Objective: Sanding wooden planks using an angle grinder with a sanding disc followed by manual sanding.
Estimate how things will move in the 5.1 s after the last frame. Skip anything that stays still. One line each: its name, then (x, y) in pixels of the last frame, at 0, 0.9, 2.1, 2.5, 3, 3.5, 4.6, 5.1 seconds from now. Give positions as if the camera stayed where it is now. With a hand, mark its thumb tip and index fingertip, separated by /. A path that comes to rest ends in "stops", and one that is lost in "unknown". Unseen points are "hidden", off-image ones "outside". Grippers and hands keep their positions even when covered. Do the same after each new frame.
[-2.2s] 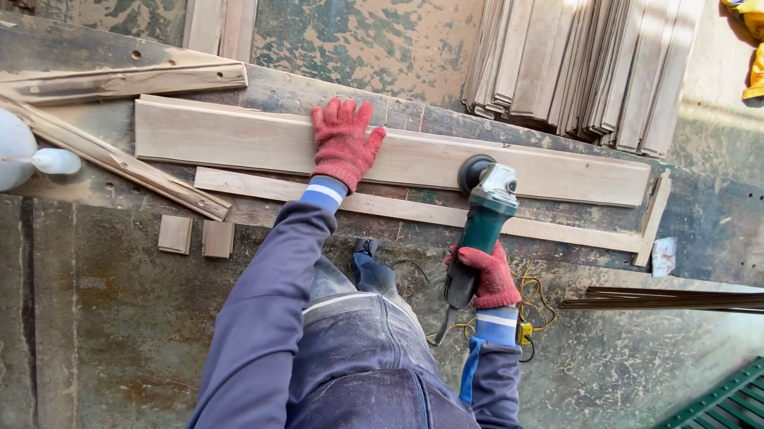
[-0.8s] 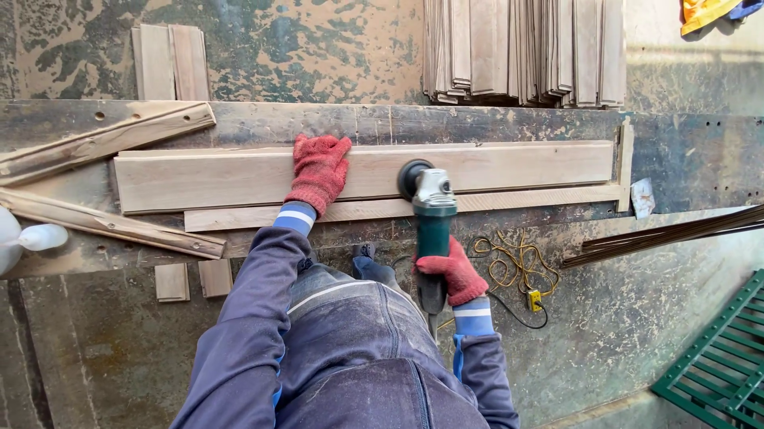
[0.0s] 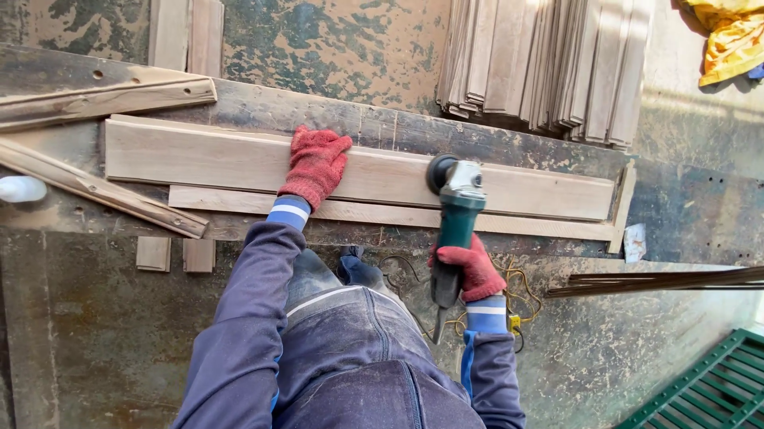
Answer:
teal angle grinder with sanding disc: (456, 223) (364, 207) (377, 203) (435, 213) (320, 213) (477, 224) (423, 193) (430, 206)
left hand: (344, 155)/(351, 144) (272, 138)/(273, 119) (265, 137)/(271, 119) (266, 139)/(272, 121) (273, 129)/(276, 115) (280, 136)/(280, 118) (272, 131)/(275, 115) (277, 130)/(278, 113)
right hand: (436, 254)/(445, 236) (338, 244)/(355, 222) (352, 237)/(367, 215) (410, 240)/(416, 227) (299, 256)/(318, 223) (454, 247)/(457, 233) (397, 219)/(406, 205) (406, 233)/(415, 217)

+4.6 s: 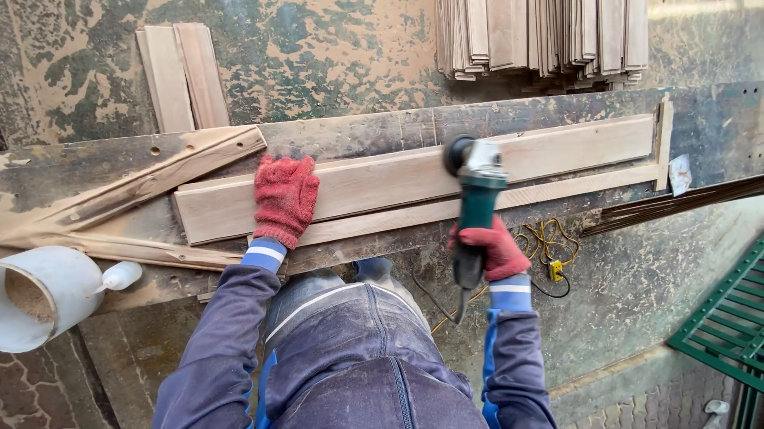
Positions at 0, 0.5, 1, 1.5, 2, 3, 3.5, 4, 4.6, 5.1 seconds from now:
teal angle grinder with sanding disc: (477, 206) (485, 214) (408, 243) (560, 238) (627, 275) (720, 270) (748, 243) outside (693, 184) (704, 164)
left hand: (317, 178)/(313, 159) (320, 175)/(314, 155) (320, 171)/(314, 151) (314, 175)/(307, 161) (609, 284)/(591, 252) (713, 275)/(694, 243) (746, 243)/(716, 220) (751, 253)/(733, 206) (575, 222)/(554, 214) (588, 209)/(570, 196)
right hand: (458, 237)/(462, 219) (468, 246)/(471, 226) (394, 285)/(398, 246) (533, 263)/(535, 250) (604, 308)/(586, 269) (703, 281)/(668, 279) (719, 253)/(681, 240) (757, 256)/(718, 232) (667, 194)/(691, 191) (676, 175)/(717, 166)

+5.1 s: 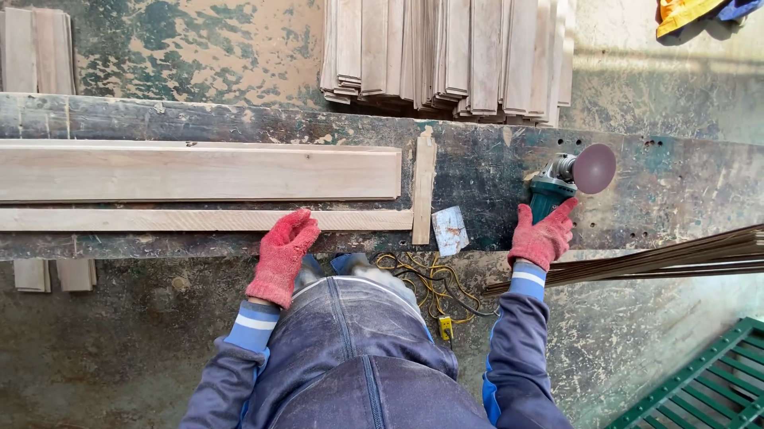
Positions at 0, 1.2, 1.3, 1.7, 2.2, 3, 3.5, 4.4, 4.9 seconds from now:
small white piece of sandpaper: (450, 231) (131, 168) (72, 174) (194, 146) (165, 144) (113, 140) (176, 130) (218, 131) (217, 115)
left hand: (317, 230)/(304, 211) (32, 222)/outside (39, 191)/outside (31, 177)/outside (9, 158)/outside outside outside stops
right hand: (520, 208)/(574, 202) (183, 168)/(192, 153) (144, 182)/(137, 152) (227, 168)/(261, 145) (240, 145)/(283, 128) (153, 180)/(191, 151) (200, 157)/(257, 148) (235, 155)/(281, 145) (234, 140)/(279, 128)

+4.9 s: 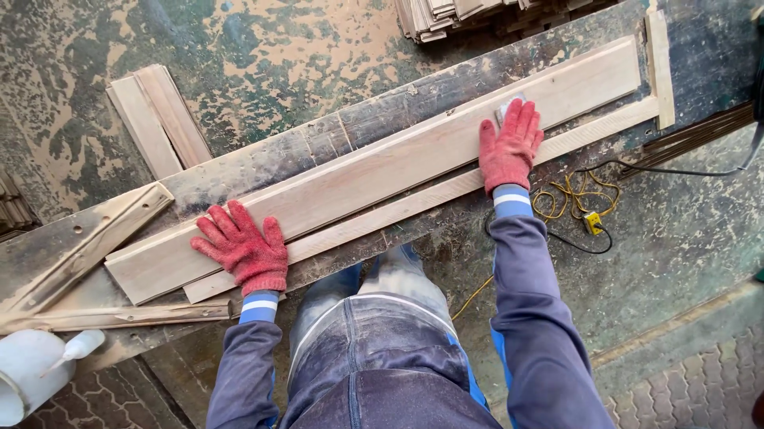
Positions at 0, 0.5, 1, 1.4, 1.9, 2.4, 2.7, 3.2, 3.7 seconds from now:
small white piece of sandpaper: (506, 108) (522, 102) (487, 87) (421, 157) (478, 117) (484, 110) (548, 52) (527, 62) (571, 73)
right hand: (462, 130)/(500, 102) (480, 125)/(517, 95) (454, 131)/(478, 91) (419, 194)/(431, 147) (471, 150)/(491, 111) (475, 140)/(496, 94) (526, 89)/(555, 56) (501, 98)/(533, 65) (534, 100)/(567, 77)

